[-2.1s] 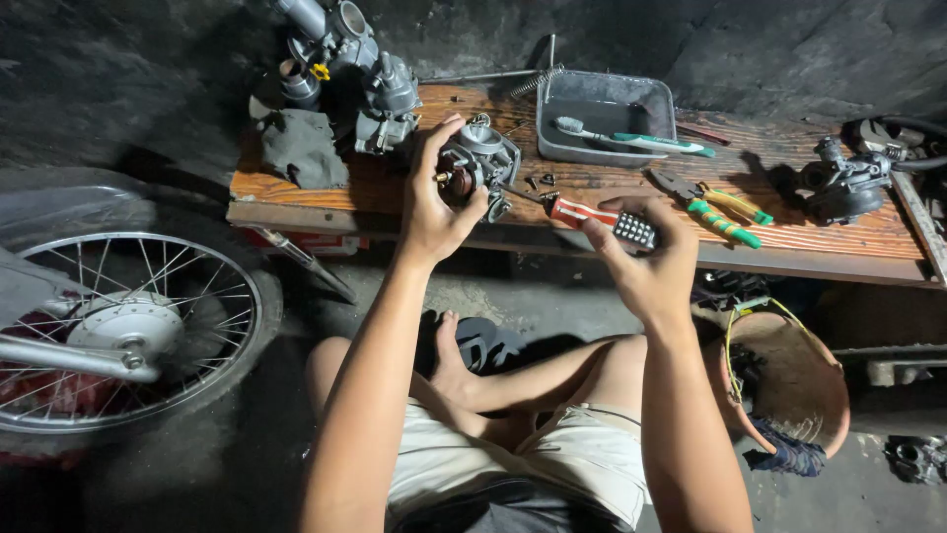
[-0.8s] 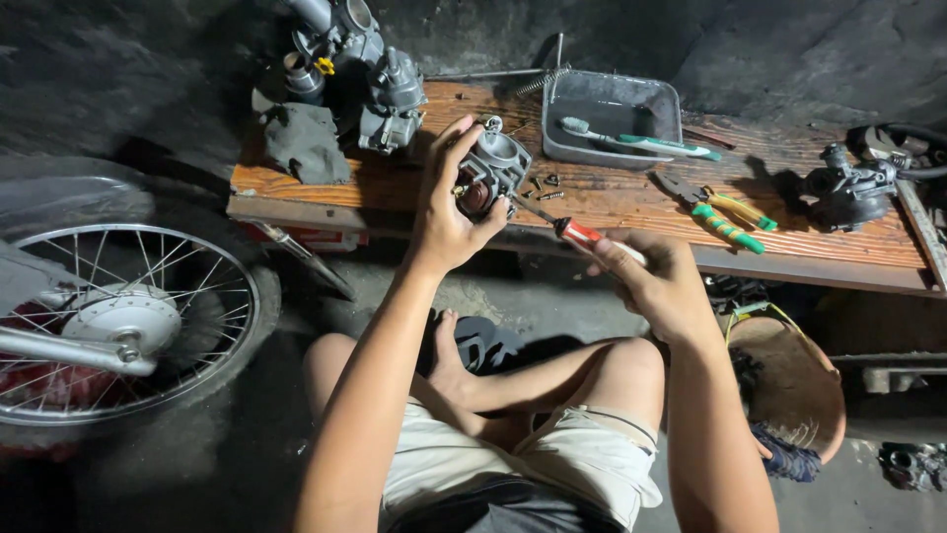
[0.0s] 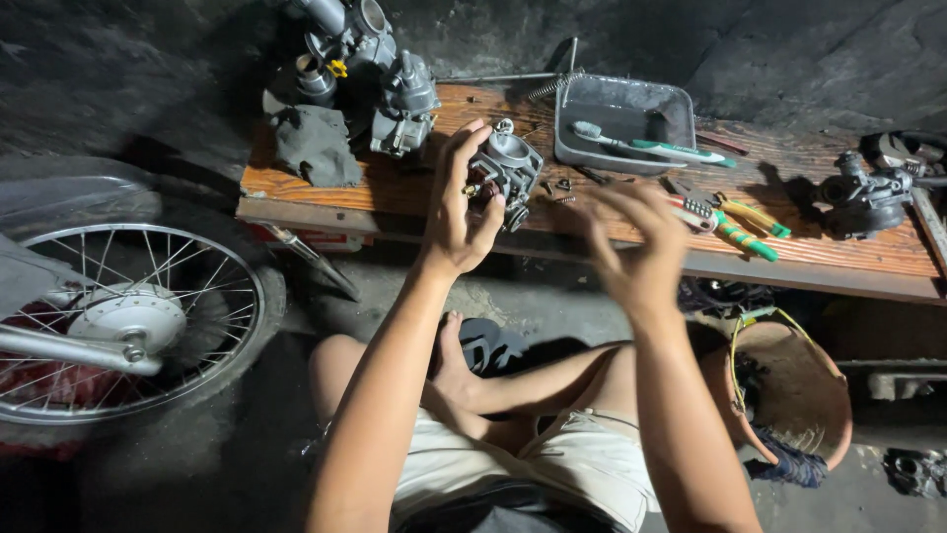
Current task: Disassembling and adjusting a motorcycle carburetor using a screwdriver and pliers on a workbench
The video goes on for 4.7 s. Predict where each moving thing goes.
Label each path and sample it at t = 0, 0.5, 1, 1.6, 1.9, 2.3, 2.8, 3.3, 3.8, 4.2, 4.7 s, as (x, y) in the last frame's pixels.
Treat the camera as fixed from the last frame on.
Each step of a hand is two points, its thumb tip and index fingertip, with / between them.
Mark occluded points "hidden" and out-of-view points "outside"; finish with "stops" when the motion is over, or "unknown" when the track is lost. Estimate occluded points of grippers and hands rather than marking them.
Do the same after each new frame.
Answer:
pliers with green and yellow handles: (731, 219) (731, 219) (731, 219) (731, 219) (731, 219) (756, 219) (771, 209) (615, 257) (559, 254) stops
right hand: (583, 213)/(587, 189) (520, 194)/(528, 195) (607, 197)/(617, 173) (637, 208)/(654, 183) (634, 205)/(652, 185) (738, 228)/(747, 185) (763, 218)/(769, 210) (582, 259)/(581, 293) (553, 250)/(566, 291) (560, 247)/(563, 285) (559, 257)/(555, 288)

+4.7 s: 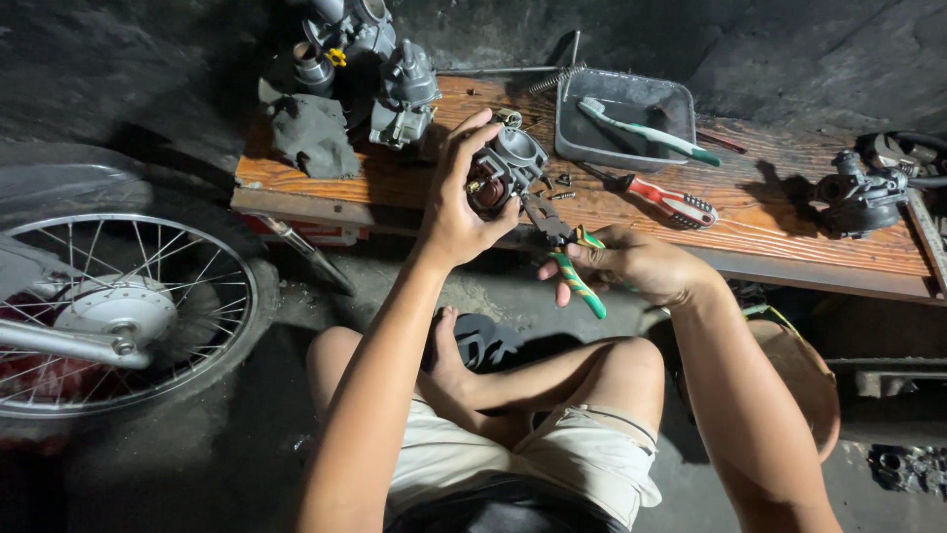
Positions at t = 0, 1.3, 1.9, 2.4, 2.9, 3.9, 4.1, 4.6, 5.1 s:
pliers with green and yellow handles: (564, 247) (567, 240) (562, 246) (564, 244) (566, 246) (572, 252) (594, 254) (763, 230) (745, 227)
right hand: (560, 251)/(555, 282) (561, 259)/(569, 280) (550, 256)/(573, 287) (549, 257)/(580, 290) (550, 282)/(563, 284) (558, 258)/(567, 302) (577, 265)/(586, 303) (759, 253)/(749, 252) (730, 237)/(757, 192)

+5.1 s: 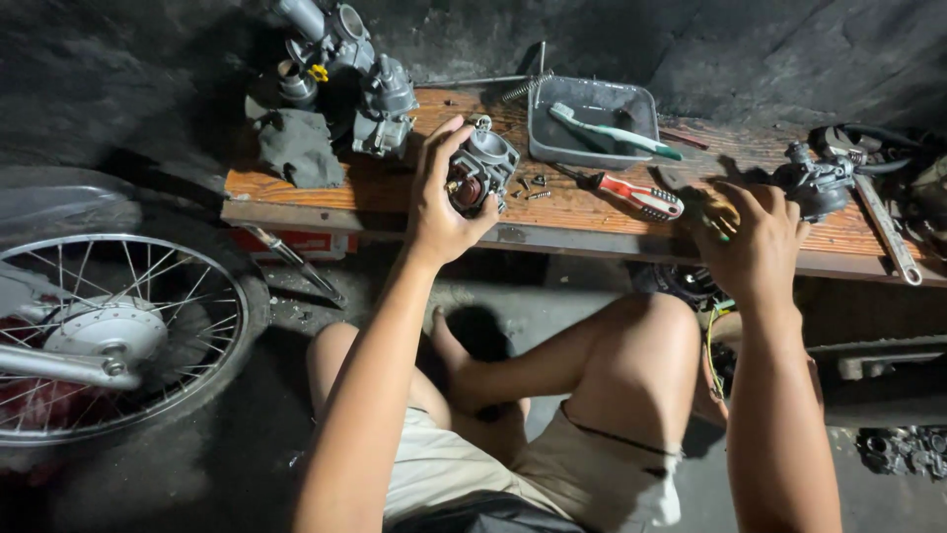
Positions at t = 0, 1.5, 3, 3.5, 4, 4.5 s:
screwdriver with stars-and-stripes handle: (623, 190) (578, 205) (584, 204) (578, 203) (575, 212) (571, 213)
left hand: (489, 193)/(469, 130) (491, 184)/(456, 127) (494, 183)/(456, 131) (495, 183)/(456, 131) (493, 180)/(452, 129) (487, 175)/(452, 114)
right hand: (695, 226)/(716, 182) (586, 220)/(591, 203) (610, 194)/(605, 200) (603, 193)/(602, 197) (577, 230)/(600, 212) (574, 229)/(593, 214)

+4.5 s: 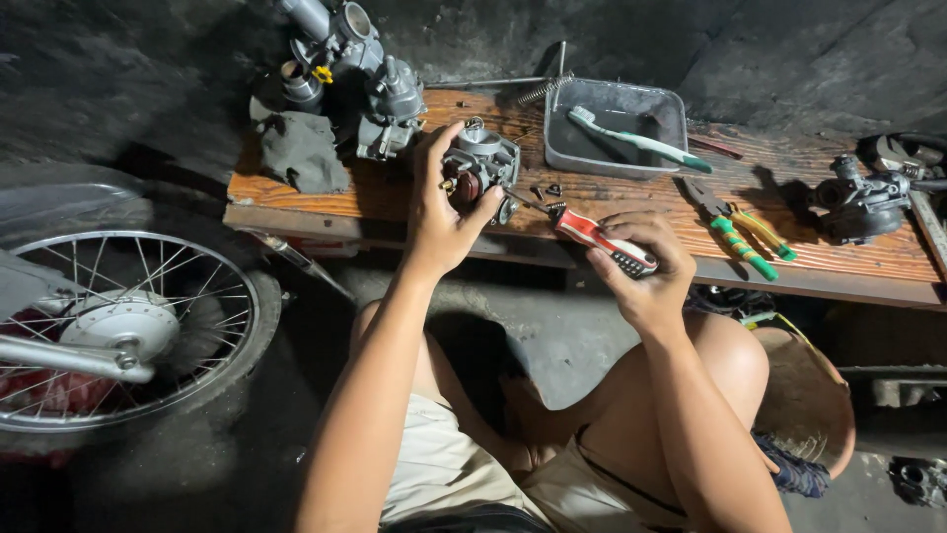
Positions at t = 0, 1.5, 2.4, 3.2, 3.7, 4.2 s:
screwdriver with stars-and-stripes handle: (586, 232) (596, 202) (593, 217) stops
right hand: (589, 250)/(611, 234) (608, 210)/(620, 193) (596, 229)/(606, 218) stops

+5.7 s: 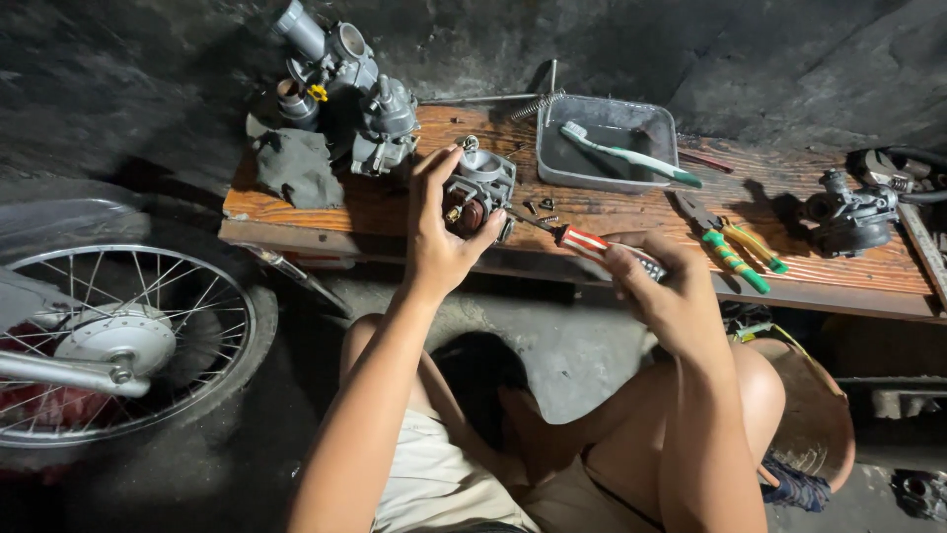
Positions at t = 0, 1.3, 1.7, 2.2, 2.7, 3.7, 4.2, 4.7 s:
right hand: (611, 249)/(605, 252) (618, 231)/(617, 257) (620, 235)/(616, 258) (617, 236)/(609, 253) (592, 261)/(604, 233) (580, 260)/(597, 237) (593, 249)/(599, 237) (589, 249)/(599, 231)

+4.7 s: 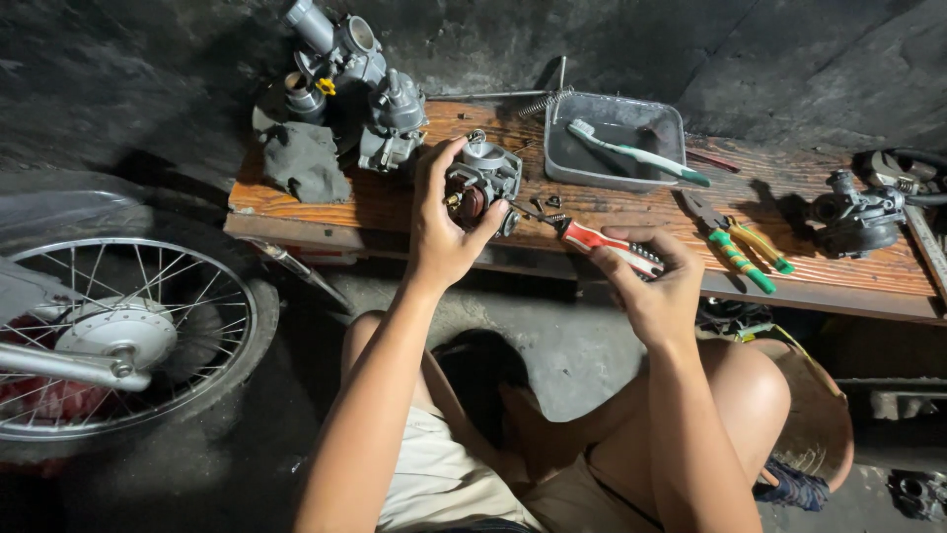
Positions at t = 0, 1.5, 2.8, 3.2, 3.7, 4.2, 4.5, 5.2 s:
screwdriver with stars-and-stripes handle: (590, 241) (581, 242) (590, 247) (596, 249) (599, 246) (596, 249) (591, 260) (593, 263)
left hand: (501, 205)/(464, 143) (488, 199)/(459, 143) (503, 211)/(463, 148) (509, 212)/(471, 149) (510, 214)/(474, 150) (510, 216)/(475, 151) (515, 218)/(484, 151) (513, 220)/(488, 154)
right hand: (598, 248)/(609, 229) (581, 256)/(599, 234) (598, 245)/(596, 243) (593, 261)/(607, 233) (615, 248)/(614, 241) (591, 267)/(608, 223) (596, 267)/(585, 249) (589, 279)/(583, 252)

